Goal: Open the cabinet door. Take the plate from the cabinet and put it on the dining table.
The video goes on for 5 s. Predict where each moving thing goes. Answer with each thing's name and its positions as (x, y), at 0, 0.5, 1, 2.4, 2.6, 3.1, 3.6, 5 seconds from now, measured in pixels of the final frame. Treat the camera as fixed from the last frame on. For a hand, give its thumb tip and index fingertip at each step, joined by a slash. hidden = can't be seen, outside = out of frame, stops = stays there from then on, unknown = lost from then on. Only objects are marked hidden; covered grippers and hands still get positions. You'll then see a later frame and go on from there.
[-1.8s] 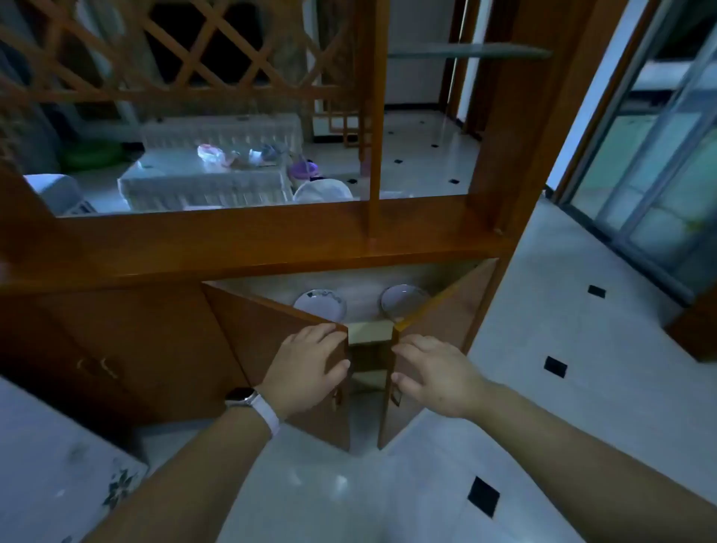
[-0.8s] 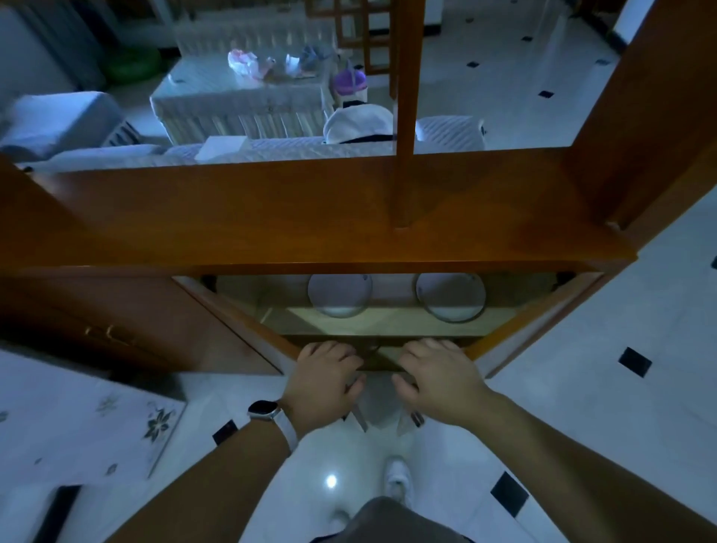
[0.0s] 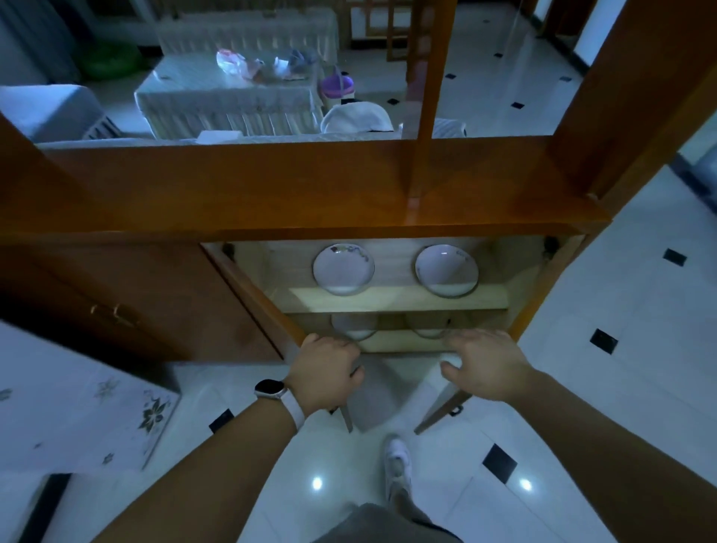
wooden cabinet door: (278, 330) (256, 341) (247, 342) (229, 342) stops
wooden cabinet door: (515, 325) (524, 337) (532, 342) (579, 357) stops
left hand: (361, 366)/(348, 365) (320, 402)/(316, 370) (302, 425)/(295, 391) (302, 371)/(302, 353) (304, 359)/(303, 344) (306, 345)/(303, 333) (313, 333)/(310, 325) (326, 282)/(324, 287)
right hand: (443, 360)/(444, 342) (478, 397)/(484, 368) (505, 396)/(519, 377) (402, 368)/(411, 343) (394, 356)/(403, 338) (388, 323)/(393, 307) (377, 317)/(383, 309) (361, 275)/(372, 271)

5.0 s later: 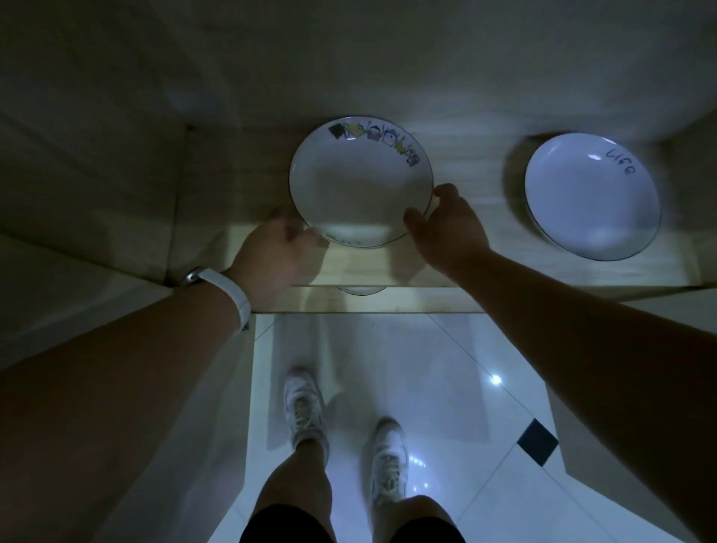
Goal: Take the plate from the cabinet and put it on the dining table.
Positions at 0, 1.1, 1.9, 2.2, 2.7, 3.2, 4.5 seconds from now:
white plate with cartoon print: (361, 181) (440, 242) outside hidden hidden hidden hidden
left hand: (324, 224)/(317, 234) (379, 224)/(382, 209) outside outside unknown
right hand: (407, 208)/(428, 197) (506, 253)/(506, 250) outside outside unknown

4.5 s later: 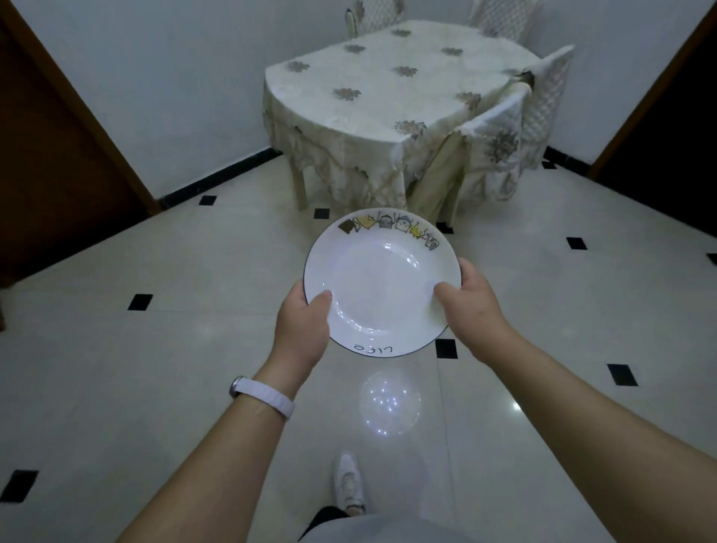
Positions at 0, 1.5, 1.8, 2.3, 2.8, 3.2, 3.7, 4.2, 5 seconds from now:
white plate with cartoon print: (382, 282) (556, 103) (554, 89) (553, 50) (572, 49) (620, 31) (600, 23) (554, 16) (495, 47)
left hand: (326, 292)/(334, 283) (522, 100)/(533, 90) (523, 85)/(534, 76) (524, 49)/(532, 41) (545, 46)/(551, 41) (596, 25)/(598, 23) (580, 19)/(585, 18) (534, 17)/(537, 15) (483, 48)/(485, 48)
right hand: (439, 289)/(430, 268) (594, 111)/(591, 98) (587, 95)/(585, 85) (581, 55)/(581, 46) (600, 54)/(600, 41) (648, 35)/(648, 25) (627, 27)/(627, 14) (578, 13)/(575, 5) (513, 40)/(509, 37)

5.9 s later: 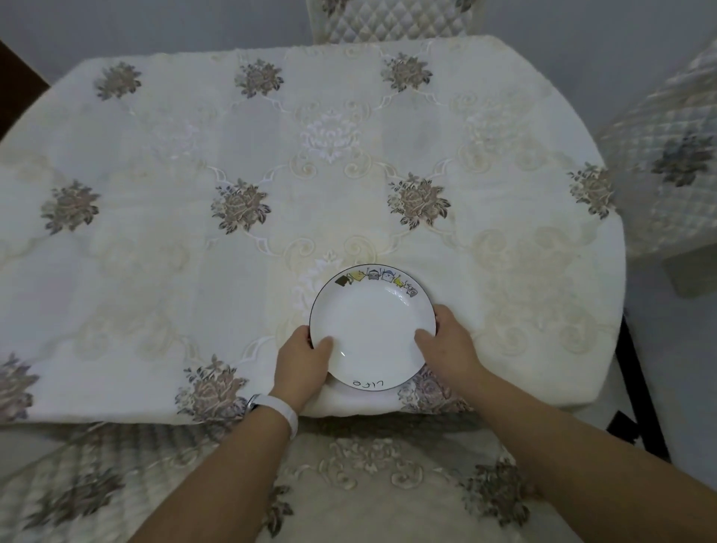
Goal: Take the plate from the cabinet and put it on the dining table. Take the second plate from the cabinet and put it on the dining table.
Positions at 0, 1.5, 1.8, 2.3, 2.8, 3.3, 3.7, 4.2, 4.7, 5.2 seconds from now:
left hand: (328, 338)/(323, 346) outside outside unknown
right hand: (421, 332)/(422, 317) outside outside unknown

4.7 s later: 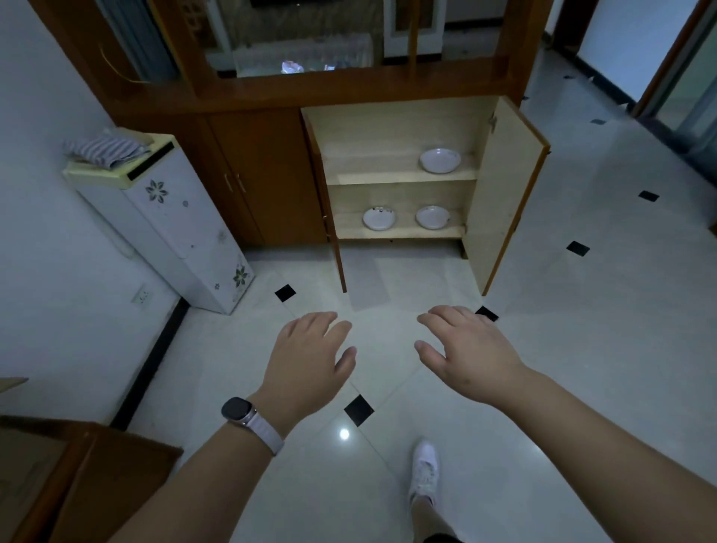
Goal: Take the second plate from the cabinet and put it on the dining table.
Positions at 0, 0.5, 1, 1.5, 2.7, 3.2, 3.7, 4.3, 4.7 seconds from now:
white plate with cartoon print: (440, 160) (440, 160) (440, 160) (440, 160) (440, 160) (441, 157) (441, 161) (434, 162) (422, 140)
left hand: (346, 351)/(340, 333) (402, 219)/(397, 209) (396, 172)/(393, 170) (384, 135)/(385, 131) (421, 156)/(418, 158) (425, 162)/(425, 167) (424, 163)/(423, 168) (416, 165)/(417, 163) (400, 143)/(404, 137)
right hand: (417, 341)/(419, 316) (463, 206)/(463, 197) (439, 157)/(443, 161) (412, 130)/(420, 131) (454, 150)/(459, 156) (457, 161)/(459, 167) (458, 164)/(460, 164) (454, 162)/(454, 161) (444, 140)/(443, 136)

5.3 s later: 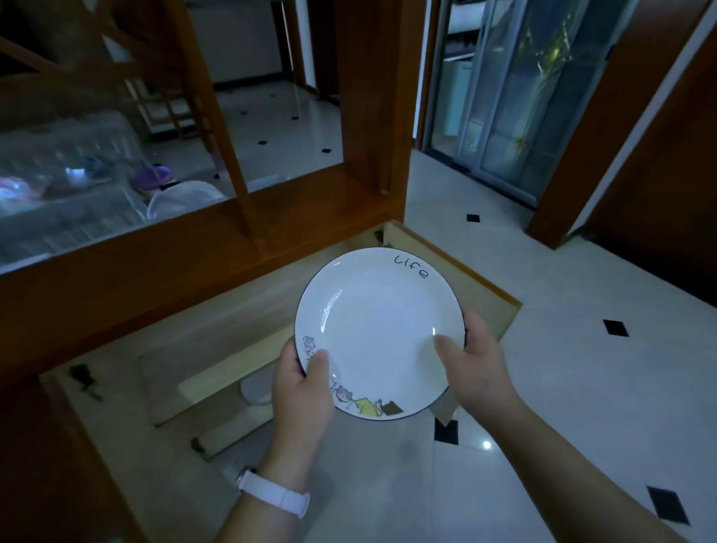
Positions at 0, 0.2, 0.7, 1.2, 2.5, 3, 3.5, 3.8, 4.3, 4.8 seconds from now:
white plate with cartoon print: (380, 334) (467, 345) outside hidden hidden hidden hidden hidden hidden hidden
left hand: (321, 355)/(329, 335) (390, 359)/(401, 337) outside unknown
right hand: (440, 336)/(433, 315) (532, 354)/(531, 324) outside unknown

